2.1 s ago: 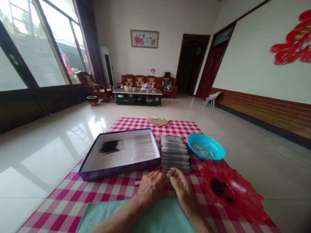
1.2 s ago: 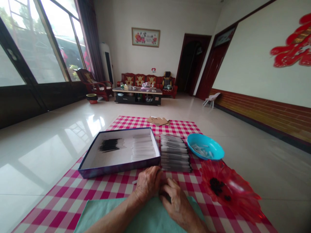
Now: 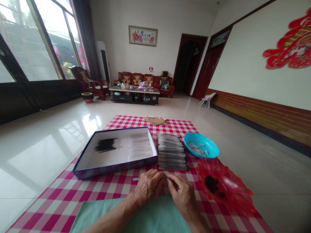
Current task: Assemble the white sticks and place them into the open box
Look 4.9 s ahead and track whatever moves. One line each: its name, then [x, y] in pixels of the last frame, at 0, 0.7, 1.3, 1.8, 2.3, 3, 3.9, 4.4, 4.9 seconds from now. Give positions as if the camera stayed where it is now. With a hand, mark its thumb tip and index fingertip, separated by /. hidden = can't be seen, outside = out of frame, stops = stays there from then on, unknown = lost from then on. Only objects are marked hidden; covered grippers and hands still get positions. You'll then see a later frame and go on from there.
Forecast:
white translucent pen barrel: [151, 178] [144, 178] [86, 152] [84, 149] [107, 160] [152, 182] [157, 170] [161, 176] [162, 178]
thin black pen refill: hidden [172, 175] [102, 150] hidden hidden hidden hidden hidden hidden
left hand: [163, 180]/[166, 177] [162, 178]/[166, 176] [108, 148]/[107, 153] [106, 150]/[105, 146] unknown
right hand: [169, 178]/[165, 177] [193, 170]/[188, 170] [166, 178]/[165, 171] [166, 178]/[164, 173] [166, 178]/[164, 174] [171, 179]/[165, 175] [166, 178]/[163, 180] [170, 173]/[168, 177] [171, 173]/[169, 178]

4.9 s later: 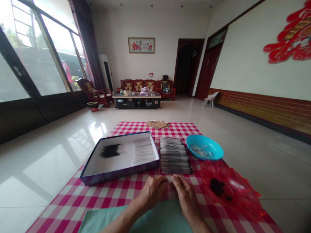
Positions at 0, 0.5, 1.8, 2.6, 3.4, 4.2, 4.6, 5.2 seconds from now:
white translucent pen barrel: [164, 182] [165, 180] [167, 181] [164, 186] [157, 186] [159, 189] [161, 196] [160, 185]
small white pen tip: [171, 180] [169, 177] [174, 176] [168, 180] hidden [167, 177] [182, 164] [201, 146]
left hand: [168, 183]/[168, 189] [169, 184]/[171, 185] [168, 183]/[170, 183] [169, 181]/[167, 187] [161, 174]/[166, 181] [166, 178]/[165, 185] [165, 184]/[169, 191] [163, 176]/[165, 177]
right hand: [173, 176]/[172, 182] [173, 175]/[170, 178] [172, 176]/[169, 176] [170, 173]/[166, 171] unknown

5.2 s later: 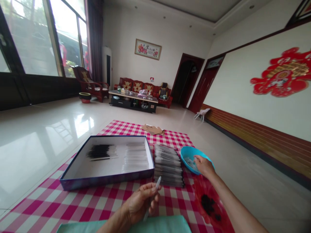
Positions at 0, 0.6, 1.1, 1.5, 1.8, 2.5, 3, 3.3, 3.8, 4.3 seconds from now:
white translucent pen barrel: [153, 197] [151, 199] [134, 146] [136, 143] [141, 139] hidden hidden hidden hidden hidden
white translucent pen barrel: hidden hidden hidden hidden [172, 183] [163, 186] [160, 187] [161, 182] [160, 182] [147, 187]
left hand: [157, 188]/[158, 189] [155, 192]/[158, 195] [139, 147]/[139, 147] [140, 144]/[140, 144] [145, 140]/[145, 138] [152, 188]/[155, 188] [155, 192]/[159, 189] [150, 185]/[155, 183] [153, 186]/[156, 184] [153, 187]/[156, 184]
right hand: [194, 158]/[192, 157] [164, 183]/[161, 177] [153, 189]/[149, 186] [152, 190]/[147, 190] [156, 189]/[151, 186] [168, 190]/[162, 184] [162, 190]/[157, 185] [163, 184]/[166, 176] [173, 178]/[172, 178] [166, 180]/[161, 180]

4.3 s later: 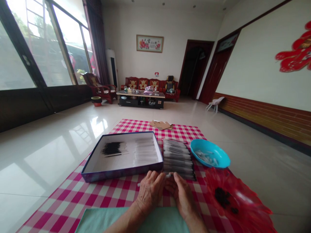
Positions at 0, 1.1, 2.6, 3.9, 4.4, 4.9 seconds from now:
white translucent pen barrel: [156, 180] [152, 183] [153, 181] [152, 181] [150, 181] [152, 182]
right hand: [175, 173]/[171, 174] [169, 176]/[167, 176] [169, 176]/[166, 174] [173, 175]/[171, 172] [218, 183]/[213, 180] [172, 179]/[167, 176]

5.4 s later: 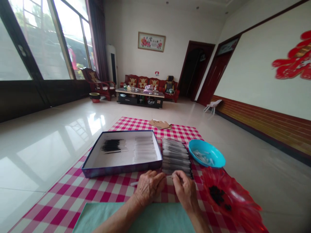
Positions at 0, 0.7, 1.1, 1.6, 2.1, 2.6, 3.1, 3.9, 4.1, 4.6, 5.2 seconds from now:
white translucent pen barrel: [150, 181] [140, 181] [102, 154] [105, 149] [105, 147] [118, 150] [153, 174] [162, 177] [162, 179] [160, 184] [162, 181]
thin black pen refill: hidden [170, 178] [124, 153] [115, 153] [113, 154] [112, 156] stops
small white pen tip: [170, 177] [181, 173] [170, 172] [168, 172] [166, 171] [166, 172] [166, 173] [167, 174] [167, 176] [167, 177] [172, 173]
left hand: [163, 180]/[165, 179] [160, 181]/[158, 185] [121, 153]/[119, 157] [122, 153]/[121, 148] [122, 149]/[122, 145] [137, 145]/[139, 144] [144, 147]/[146, 144] [162, 178]/[166, 180] [164, 179]/[167, 183] [168, 180]/[163, 184] [168, 178]/[166, 184]
right hand: [174, 174]/[172, 177] [186, 171]/[183, 170] [175, 172]/[173, 168] [172, 173]/[168, 170] [171, 174]/[167, 171] [171, 174]/[166, 173] [161, 182]/[157, 179] [169, 173]/[167, 177] [171, 173]/[168, 175] stops

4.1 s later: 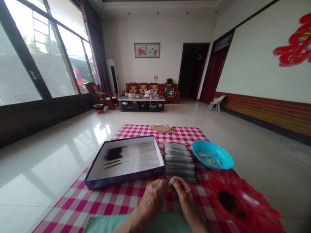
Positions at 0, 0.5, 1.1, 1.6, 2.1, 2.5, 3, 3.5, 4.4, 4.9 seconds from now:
white translucent pen barrel: [165, 186] [163, 191] [165, 188] [165, 195] [145, 151] [146, 144] hidden hidden hidden hidden
small white pen tip: [171, 183] [170, 184] [175, 179] [177, 177] [174, 179] [174, 178] [173, 178] [175, 177] hidden hidden
left hand: [167, 186]/[170, 191] [171, 187]/[167, 192] [171, 185]/[170, 192] [171, 187]/[170, 197] [150, 152]/[151, 152] [151, 145]/[151, 146] [157, 145]/[159, 144] [165, 182]/[169, 179] [164, 179]/[167, 178] [163, 179]/[167, 177]
right hand: [173, 179]/[171, 181] [174, 180]/[170, 181] [173, 180]/[170, 179] [180, 177]/[176, 176] [175, 178]/[170, 183] [174, 177]/[168, 183] [173, 177]/[169, 182] [173, 177]/[170, 175] [188, 175]/[184, 175] [185, 186]/[179, 180]

